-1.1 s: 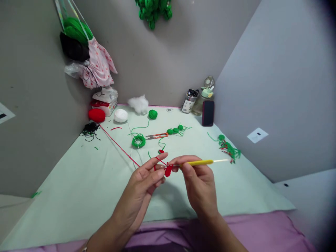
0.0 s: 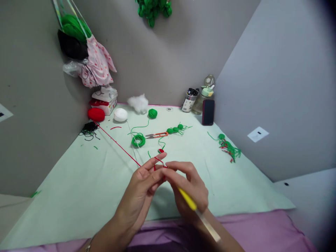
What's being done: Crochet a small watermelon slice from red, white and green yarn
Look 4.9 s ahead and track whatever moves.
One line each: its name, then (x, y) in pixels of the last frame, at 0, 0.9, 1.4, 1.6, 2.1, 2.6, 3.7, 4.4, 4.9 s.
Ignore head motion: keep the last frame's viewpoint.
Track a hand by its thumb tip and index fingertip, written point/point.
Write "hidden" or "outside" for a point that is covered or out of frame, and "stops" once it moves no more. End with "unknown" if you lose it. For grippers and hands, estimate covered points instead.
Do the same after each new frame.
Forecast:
yellow-handled crochet hook: (187, 198) (201, 166) (199, 162) (178, 207) (202, 171) (206, 169) (203, 168) (206, 167) (189, 198)
left hand: (168, 165)/(165, 153) (168, 168)/(160, 148) (165, 165)/(165, 152) (167, 166)/(162, 150) (171, 168)/(169, 154) (166, 163)/(165, 154) stops
right hand: (171, 177)/(164, 170) (180, 165)/(172, 166) (185, 164)/(175, 166) (172, 179)/(159, 175) (178, 168)/(169, 167) (190, 165)/(182, 165) (182, 166)/(174, 166) (186, 167)/(176, 168) (173, 176)/(165, 169)

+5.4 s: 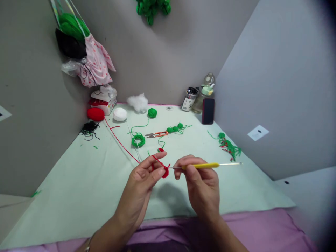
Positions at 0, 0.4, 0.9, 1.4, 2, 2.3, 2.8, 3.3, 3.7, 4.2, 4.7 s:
yellow-handled crochet hook: (203, 166) (182, 200) (189, 191) (202, 165) (200, 174) (183, 201) (199, 165) (200, 160) (203, 168) (185, 203) (201, 180)
small red crochet piece: (165, 172) (165, 173) (165, 173) (165, 174) (169, 172) (168, 171) (167, 171) (166, 171) (172, 173) (170, 170) (170, 172)
left hand: (167, 165)/(165, 153) (170, 164)/(167, 152) (170, 166)/(163, 149) (166, 165)/(164, 150) (171, 168)/(169, 155) (171, 165)/(167, 153) (169, 165)/(163, 149) (167, 163)/(163, 150) (172, 169)/(169, 150) (168, 165)/(167, 153) (173, 167)/(169, 154)
right hand: (186, 165)/(179, 165) (171, 175)/(162, 169) (174, 170)/(165, 167) (184, 166)/(175, 166) (179, 168)/(172, 168) (172, 177)/(162, 171) (182, 165)/(175, 165) (189, 160)/(180, 163) (182, 165)/(175, 165) (174, 179)/(163, 172) (175, 173)/(167, 169)

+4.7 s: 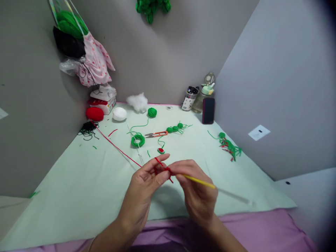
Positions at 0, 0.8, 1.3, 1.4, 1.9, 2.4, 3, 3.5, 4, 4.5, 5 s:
yellow-handled crochet hook: (201, 182) (196, 194) (199, 191) (202, 169) (202, 193) (188, 200) (202, 169) (200, 167) (210, 187) (207, 193) (201, 172)
left hand: (172, 168)/(168, 154) (170, 167)/(169, 155) (170, 169)/(163, 149) (168, 169)/(165, 150) (169, 167)/(168, 155) (171, 166)/(167, 152) (173, 170)/(168, 155) (171, 167)/(166, 154) (168, 165)/(162, 153) (169, 166)/(162, 152) (172, 169)/(156, 146)
right hand: (175, 174)/(166, 170) (178, 176)/(171, 169) (176, 174)/(170, 169) (181, 167)/(175, 167) (180, 179)/(171, 171) (173, 176)/(164, 170) (182, 166)/(176, 164) (183, 166)/(175, 164) (187, 176)/(180, 172) (181, 176)/(174, 171) (182, 168)/(176, 166)

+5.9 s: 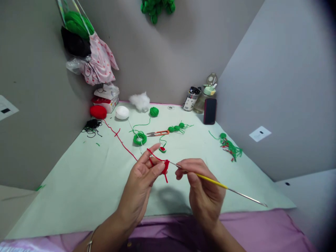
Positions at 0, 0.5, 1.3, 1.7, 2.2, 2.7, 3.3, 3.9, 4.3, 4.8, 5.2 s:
yellow-handled crochet hook: (211, 181) (209, 184) (208, 203) (207, 171) (228, 150) (237, 146) (207, 135) (206, 131) (205, 133) (206, 138) (206, 139)
small red crochet piece: (165, 167) (165, 170) (164, 170) (176, 171) (194, 161) (184, 127) (174, 134) (174, 134) (171, 137) stops
left hand: (168, 160)/(159, 144) (169, 156)/(164, 164) (170, 157)/(165, 164) (168, 163)/(167, 166) (115, 130)/(136, 125) (168, 107)/(181, 131) (178, 128)/(174, 121) (178, 132)/(172, 123) (174, 132)/(170, 125) (172, 133)/(168, 127) (171, 133)/(168, 127)
right hand: (188, 171)/(182, 168) (186, 175)/(178, 172) (183, 182)/(176, 177) (189, 166)/(182, 165) (210, 149)/(200, 151) (200, 130)/(191, 126) (187, 132)/(180, 130) (189, 130)/(181, 129) (190, 133)/(181, 133) (189, 136)/(180, 134) (189, 135)/(180, 134)

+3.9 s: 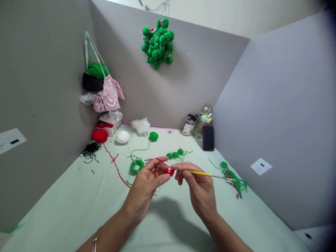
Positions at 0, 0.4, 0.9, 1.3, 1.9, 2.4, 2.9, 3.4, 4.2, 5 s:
yellow-handled crochet hook: (200, 174) (200, 175) (200, 183) (200, 183) (198, 183) (198, 178) (188, 197) (200, 173) (200, 172) (192, 173)
left hand: (173, 171)/(168, 158) (170, 171)/(166, 161) (168, 171)/(165, 162) (167, 171)/(165, 163) (168, 173)/(164, 163) (169, 175)/(163, 161) (169, 173)/(164, 161) (169, 171)/(166, 159) (180, 179)/(172, 158) (178, 179)/(171, 162)
right hand: (184, 169)/(176, 169) (185, 173)/(176, 173) (184, 177)/(175, 175) (184, 176)/(175, 175) (181, 176)/(172, 176) (181, 174)/(174, 174) (174, 181)/(166, 177) (187, 170)/(180, 170) (186, 173)/(179, 172) (180, 173)/(174, 173)

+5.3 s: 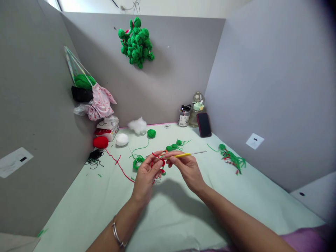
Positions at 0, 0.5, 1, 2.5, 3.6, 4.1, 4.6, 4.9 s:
yellow-handled crochet hook: (182, 155) (181, 152) (182, 166) (183, 150) (186, 149) (186, 150) (186, 150) (185, 152)
left hand: (165, 159)/(163, 152) (166, 160)/(161, 150) (165, 160)/(164, 154) (166, 161)/(161, 149) (164, 161)/(162, 151) (165, 161)/(163, 151) (165, 162)/(158, 147) (166, 161)/(152, 145)
right hand: (169, 157)/(164, 158) (171, 152)/(164, 155) (170, 161)/(164, 160) (174, 151)/(167, 155) (178, 150)/(172, 156) (177, 151)/(171, 156) (175, 152)/(170, 158) (174, 155)/(169, 160)

